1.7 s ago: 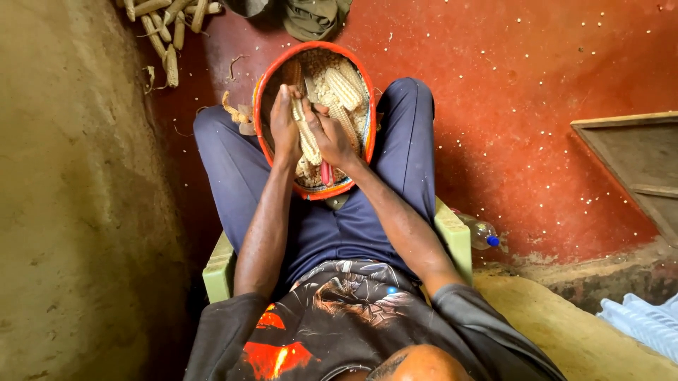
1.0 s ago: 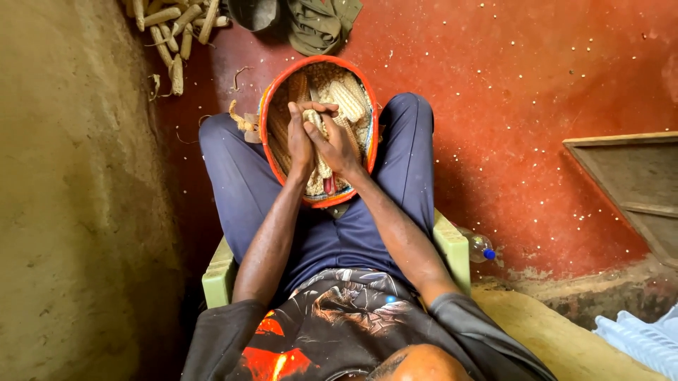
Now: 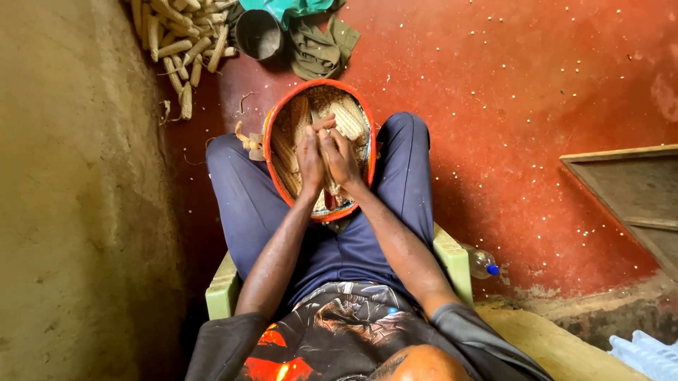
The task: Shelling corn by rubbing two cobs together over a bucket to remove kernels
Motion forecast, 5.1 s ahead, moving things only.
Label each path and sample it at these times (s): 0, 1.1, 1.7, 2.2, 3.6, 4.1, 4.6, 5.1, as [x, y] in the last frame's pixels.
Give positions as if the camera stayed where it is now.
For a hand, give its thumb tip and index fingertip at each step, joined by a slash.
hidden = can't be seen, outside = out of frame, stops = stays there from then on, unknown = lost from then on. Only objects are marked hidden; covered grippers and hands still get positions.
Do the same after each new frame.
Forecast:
white corn cob: [326, 162] [339, 146] [334, 140] [328, 140] [320, 142] stops
left hand: [308, 128]/[334, 123] [338, 130]/[336, 117] [336, 129]/[332, 119] [334, 127]/[337, 128] [318, 121]/[330, 126] stops
right hand: [316, 132]/[311, 134] [351, 119]/[341, 118] [343, 120]/[336, 117] [337, 121]/[324, 121] [322, 131]/[310, 129] [324, 131]/[318, 121] [328, 129]/[315, 137] [330, 130]/[316, 121]

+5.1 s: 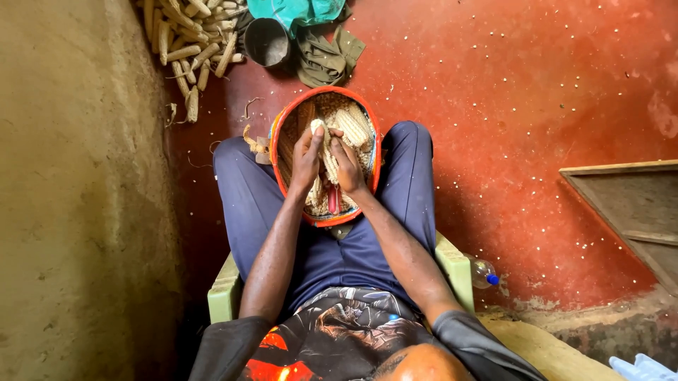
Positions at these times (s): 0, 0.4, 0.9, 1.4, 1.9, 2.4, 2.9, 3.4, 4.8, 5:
white corn cob: [326, 151] [310, 145] [314, 152] [307, 149] [305, 147] [309, 147] [309, 150] [306, 159] [328, 164] [328, 163]
left hand: [324, 128]/[336, 133] [289, 124]/[315, 132] [315, 126]/[319, 138] [301, 123]/[310, 133] [300, 121]/[306, 131] [304, 122]/[308, 133] [291, 121]/[302, 112] [285, 122]/[302, 129] [314, 132]/[336, 129] [315, 131]/[331, 124]
right hand: [336, 136]/[321, 127] [304, 164]/[309, 154] [324, 152]/[314, 162] [323, 151]/[316, 161] [310, 159]/[311, 156] [326, 148]/[316, 160] [307, 157]/[309, 161] [312, 157]/[310, 170] [325, 140]/[320, 145] [326, 134]/[320, 146]

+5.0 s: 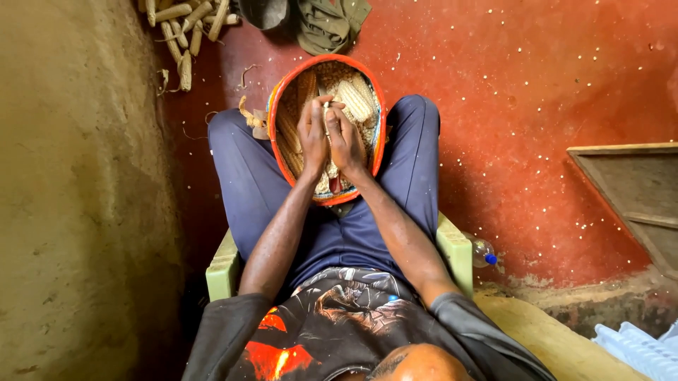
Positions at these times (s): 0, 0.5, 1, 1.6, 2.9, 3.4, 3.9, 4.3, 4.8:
white corn cob: [329, 140] [339, 138] [340, 140] [340, 140] [325, 134] [326, 139] [314, 131] [307, 132] [309, 133]
left hand: [316, 104]/[333, 97] [323, 105]/[339, 95] [325, 109]/[340, 100] [326, 112]/[338, 107] [305, 105]/[317, 101] [311, 108]/[324, 117] [287, 100]/[314, 107] [291, 92]/[303, 112] [292, 93]/[305, 111]
right hand: [328, 109]/[321, 121] [349, 112]/[334, 115] [343, 110]/[328, 107] [337, 108]/[328, 115] [317, 114]/[313, 119] [326, 112]/[310, 126] [311, 131]/[311, 127] [312, 132]/[310, 145] [317, 119]/[310, 138]

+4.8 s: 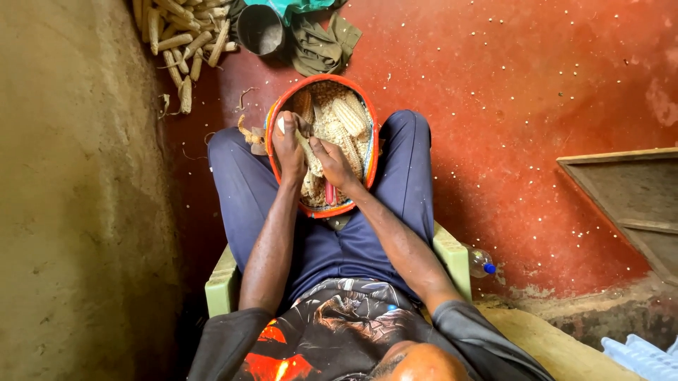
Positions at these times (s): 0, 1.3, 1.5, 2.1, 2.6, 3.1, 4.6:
white corn cob: [303, 147] [295, 139] [295, 139] [295, 148] [296, 132] [295, 150] [298, 136]
left hand: [287, 110]/[299, 127] [271, 113]/[281, 123] [271, 112]/[276, 122] [270, 114]/[280, 135] [278, 113]/[277, 115] [255, 120]/[274, 137] [288, 110]/[288, 112]
right hand: [311, 134]/[304, 152] [298, 153]/[309, 137] [296, 157]/[310, 136] [315, 141]/[315, 158] [309, 141]/[318, 130] [320, 138]/[321, 155] [319, 134]/[317, 142]

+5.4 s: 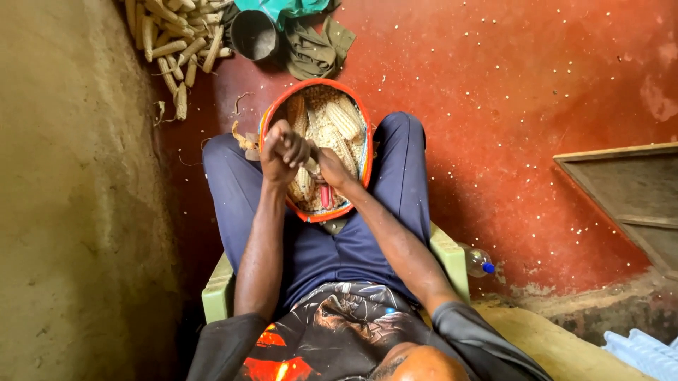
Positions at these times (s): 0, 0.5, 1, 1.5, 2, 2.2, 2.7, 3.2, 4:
white corn cob: [301, 156] [290, 144] [292, 150] [285, 149] [284, 151] [284, 151] [290, 152] [289, 142] [287, 151]
left hand: [273, 130]/[284, 144] [275, 114]/[283, 117] [282, 115]/[286, 124] [272, 117]/[277, 120] [274, 117]/[278, 125] [273, 117]/[277, 125] [286, 125]/[290, 138] [278, 119]/[283, 120] [267, 126]/[278, 145]
right hand: [309, 143]/[310, 169] [305, 157]/[296, 143] [309, 160]/[302, 161] [305, 162]/[298, 157] [304, 160]/[298, 159] [304, 163]/[297, 159] [305, 165]/[303, 164] [317, 153]/[310, 146] [313, 156]/[302, 153]

